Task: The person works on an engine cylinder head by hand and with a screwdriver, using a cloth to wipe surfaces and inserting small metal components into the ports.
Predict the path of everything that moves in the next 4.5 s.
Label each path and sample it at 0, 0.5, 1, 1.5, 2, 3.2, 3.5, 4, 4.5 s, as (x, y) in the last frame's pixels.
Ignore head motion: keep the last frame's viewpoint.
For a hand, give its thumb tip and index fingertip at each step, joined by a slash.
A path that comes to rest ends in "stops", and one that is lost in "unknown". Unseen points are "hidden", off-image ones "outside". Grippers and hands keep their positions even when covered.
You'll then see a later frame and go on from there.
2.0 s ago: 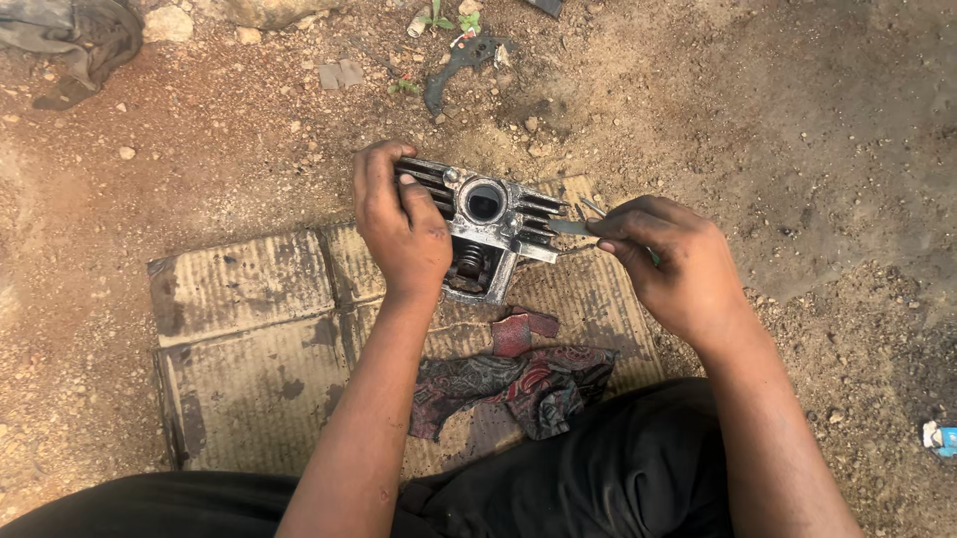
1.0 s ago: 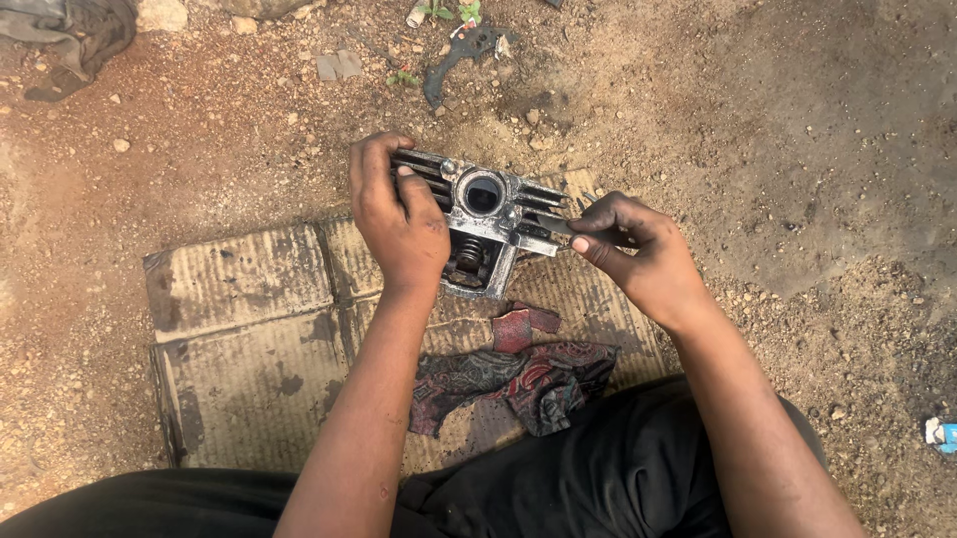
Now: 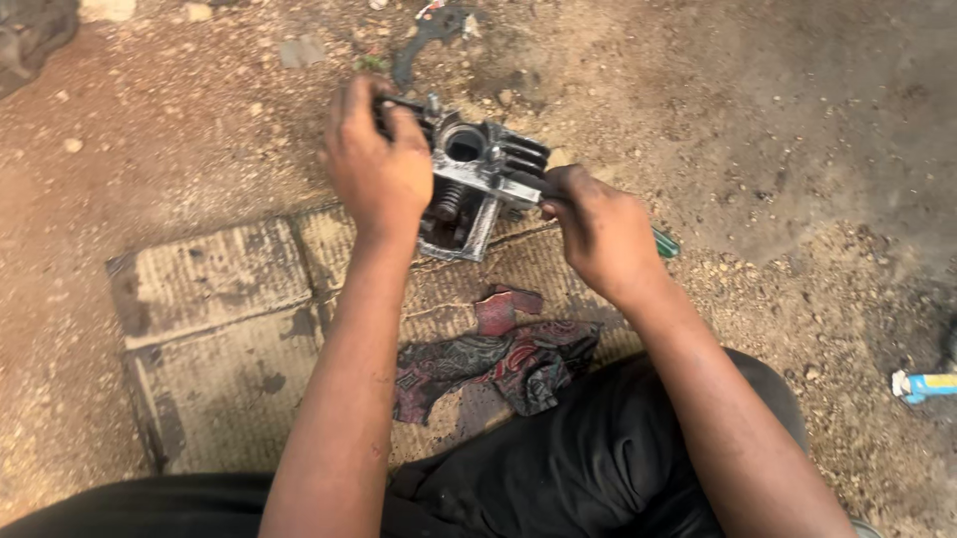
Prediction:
flat metal scraper blade: (549, 188) (537, 197) (540, 198) (546, 190) (547, 192) (553, 178) (549, 186) (550, 185) (577, 177)
right hand: (552, 203)/(551, 182) (537, 191)/(547, 194) (539, 206)/(556, 189) (545, 190)/(552, 190) (545, 194)/(564, 194) (555, 180)/(562, 198) (552, 185)/(552, 208) (552, 189)/(560, 215) (595, 167)/(589, 213)

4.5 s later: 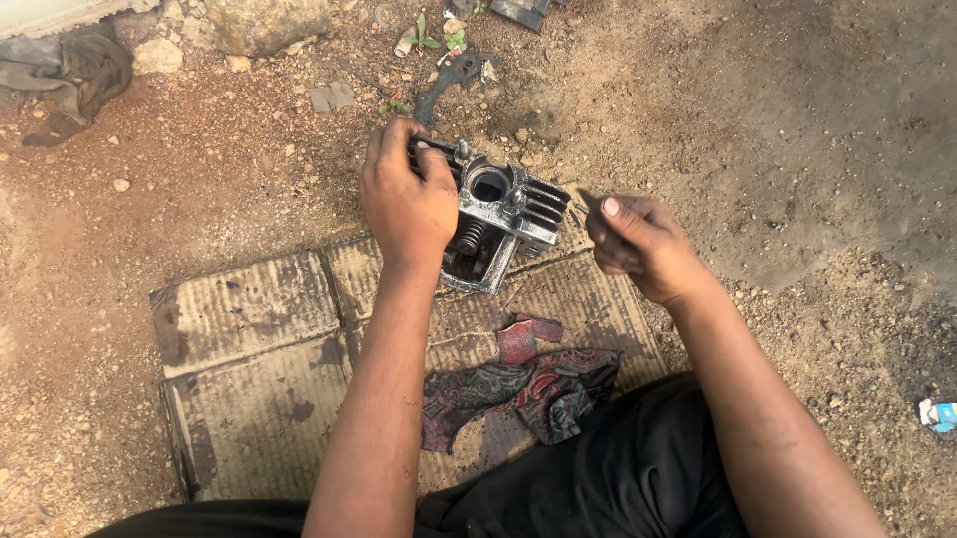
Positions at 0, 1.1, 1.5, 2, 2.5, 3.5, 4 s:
flat metal scraper blade: (597, 211) (573, 220) (582, 217) (569, 213) (633, 192) (574, 224) (571, 214)
right hand: (613, 201)/(609, 244) (562, 223)/(583, 250) (581, 220)/(605, 253) (563, 221)/(585, 250) (614, 190)/(630, 213) (563, 227)/(578, 267) (574, 223)/(582, 258)

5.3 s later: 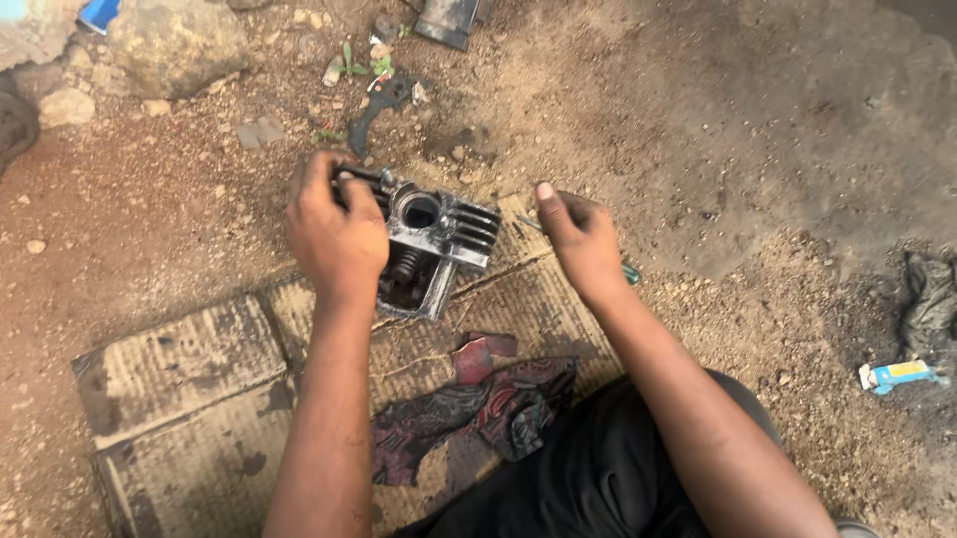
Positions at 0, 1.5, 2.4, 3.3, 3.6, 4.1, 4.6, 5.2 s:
right hand: (543, 189)/(548, 231) (514, 234)/(516, 243) (492, 242)/(515, 283) (509, 248)/(514, 268) (505, 232)/(518, 283) (531, 194)/(528, 206) (514, 205)/(524, 213) (519, 209)/(529, 215)

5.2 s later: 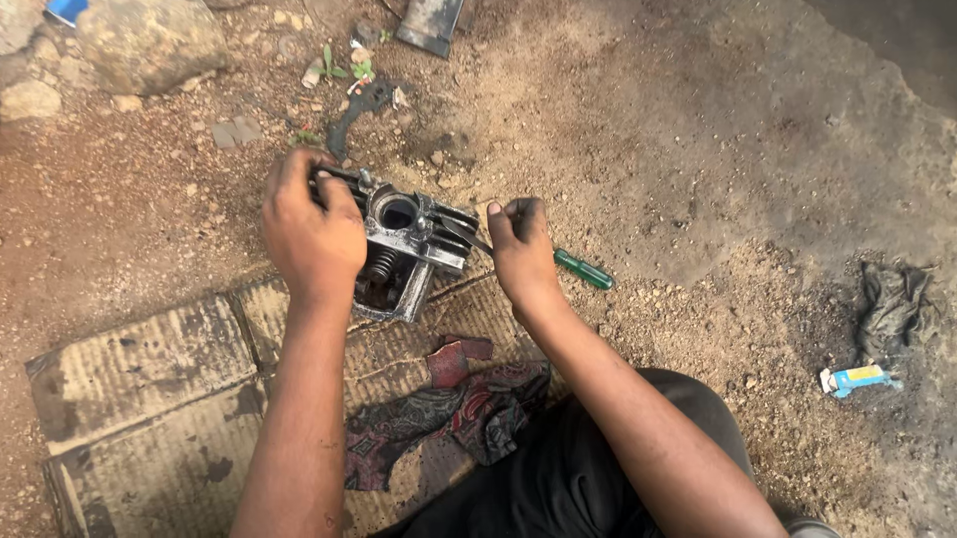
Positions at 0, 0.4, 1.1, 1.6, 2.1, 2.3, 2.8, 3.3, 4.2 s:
flat metal scraper blade: (474, 241) (468, 237) (457, 229) (462, 243) (480, 219) (475, 215) (477, 214) (487, 226) (491, 228)
left hand: (322, 182)/(326, 167) (326, 175)/(325, 163) (324, 168)/(322, 158) (325, 177)/(323, 162) (325, 178)/(324, 165) (335, 175)/(328, 165) (336, 171)/(334, 164) (340, 169)/(334, 160) (334, 175)/(336, 172)
right hand: (496, 211)/(505, 217) (498, 207)/(508, 199) (462, 242)/(471, 236) (464, 291)/(446, 227) (496, 234)/(496, 221) (493, 229)/(500, 219) (497, 227)/(499, 220) (501, 239)/(505, 236) (519, 259)/(518, 232)

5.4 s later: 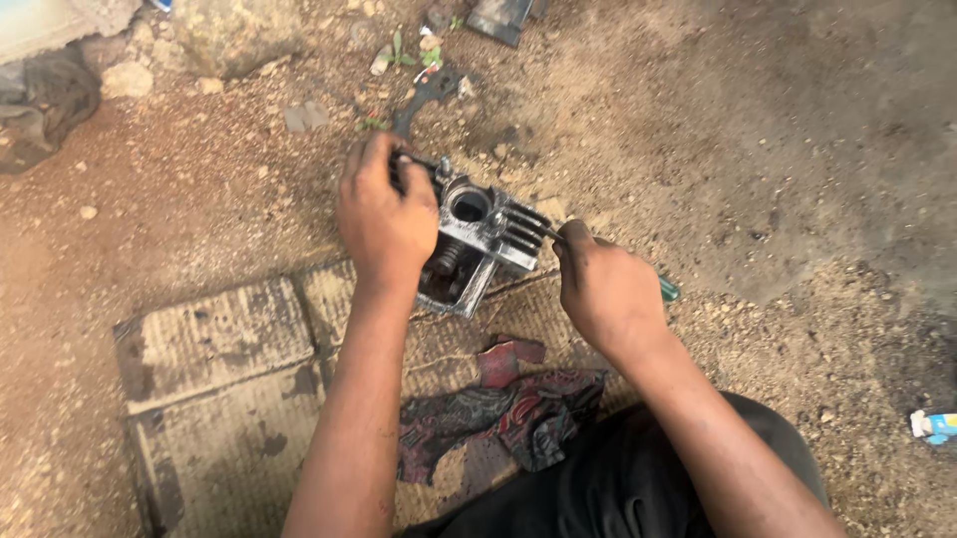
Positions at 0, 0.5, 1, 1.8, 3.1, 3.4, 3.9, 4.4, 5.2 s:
flat metal scraper blade: (552, 235) (555, 219) (557, 229) (556, 214) (555, 214) (558, 213) (575, 205) (560, 210) (566, 260)
left hand: (405, 163)/(399, 151) (408, 160)/(399, 145) (409, 163)/(405, 149) (406, 165)/(394, 153) (419, 170)/(408, 150) (420, 170)/(409, 151) (422, 169)/(412, 151) (425, 168)/(414, 151) (418, 188)/(423, 160)
right hand: (558, 249)/(572, 239) (579, 231)/(569, 216) (590, 245)/(575, 229) (579, 223)/(573, 207) (535, 245)/(567, 189) (571, 225)/(565, 206) (596, 210)/(607, 210) (578, 216)/(594, 215) (590, 264)/(600, 270)

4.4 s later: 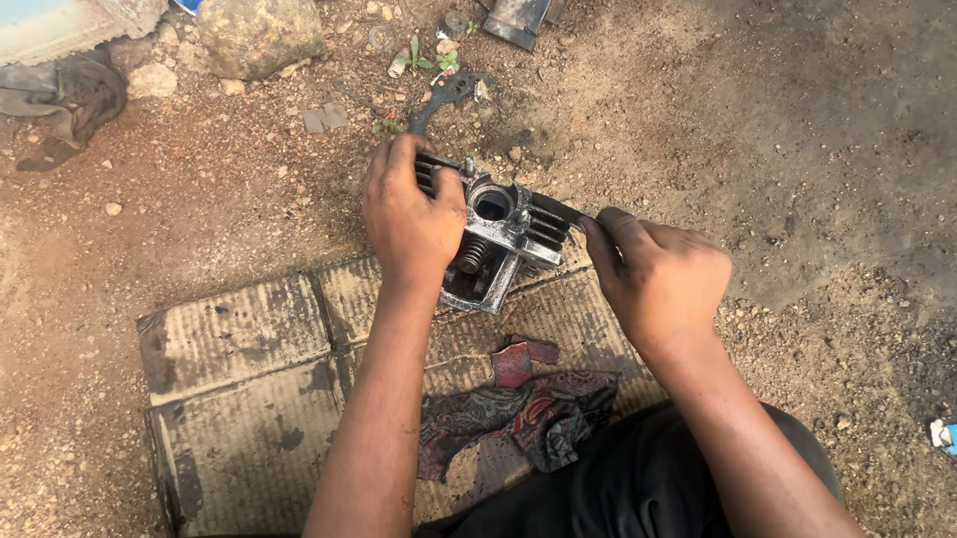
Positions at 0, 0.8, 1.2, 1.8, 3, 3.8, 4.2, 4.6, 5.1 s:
finned metal engine cylinder head: (483, 233) (468, 249) stops
flat metal scraper blade: (571, 215) (576, 266) (632, 184) (572, 248) (551, 281) (531, 265) (542, 268) (543, 266) (580, 263)
left hand: (437, 172)/(426, 155) (429, 192)/(435, 164) (426, 189)/(435, 159) (426, 187)/(432, 158) (426, 191)/(432, 161) (433, 183)/(440, 155) stops
right hand: (589, 221)/(605, 221) (601, 270)/(611, 276) (646, 205)/(641, 214) (600, 249)/(598, 254) (578, 296)/(566, 284) (545, 273)/(542, 261) (569, 291)/(553, 272) (561, 275)/(558, 271) (620, 264)/(613, 258)

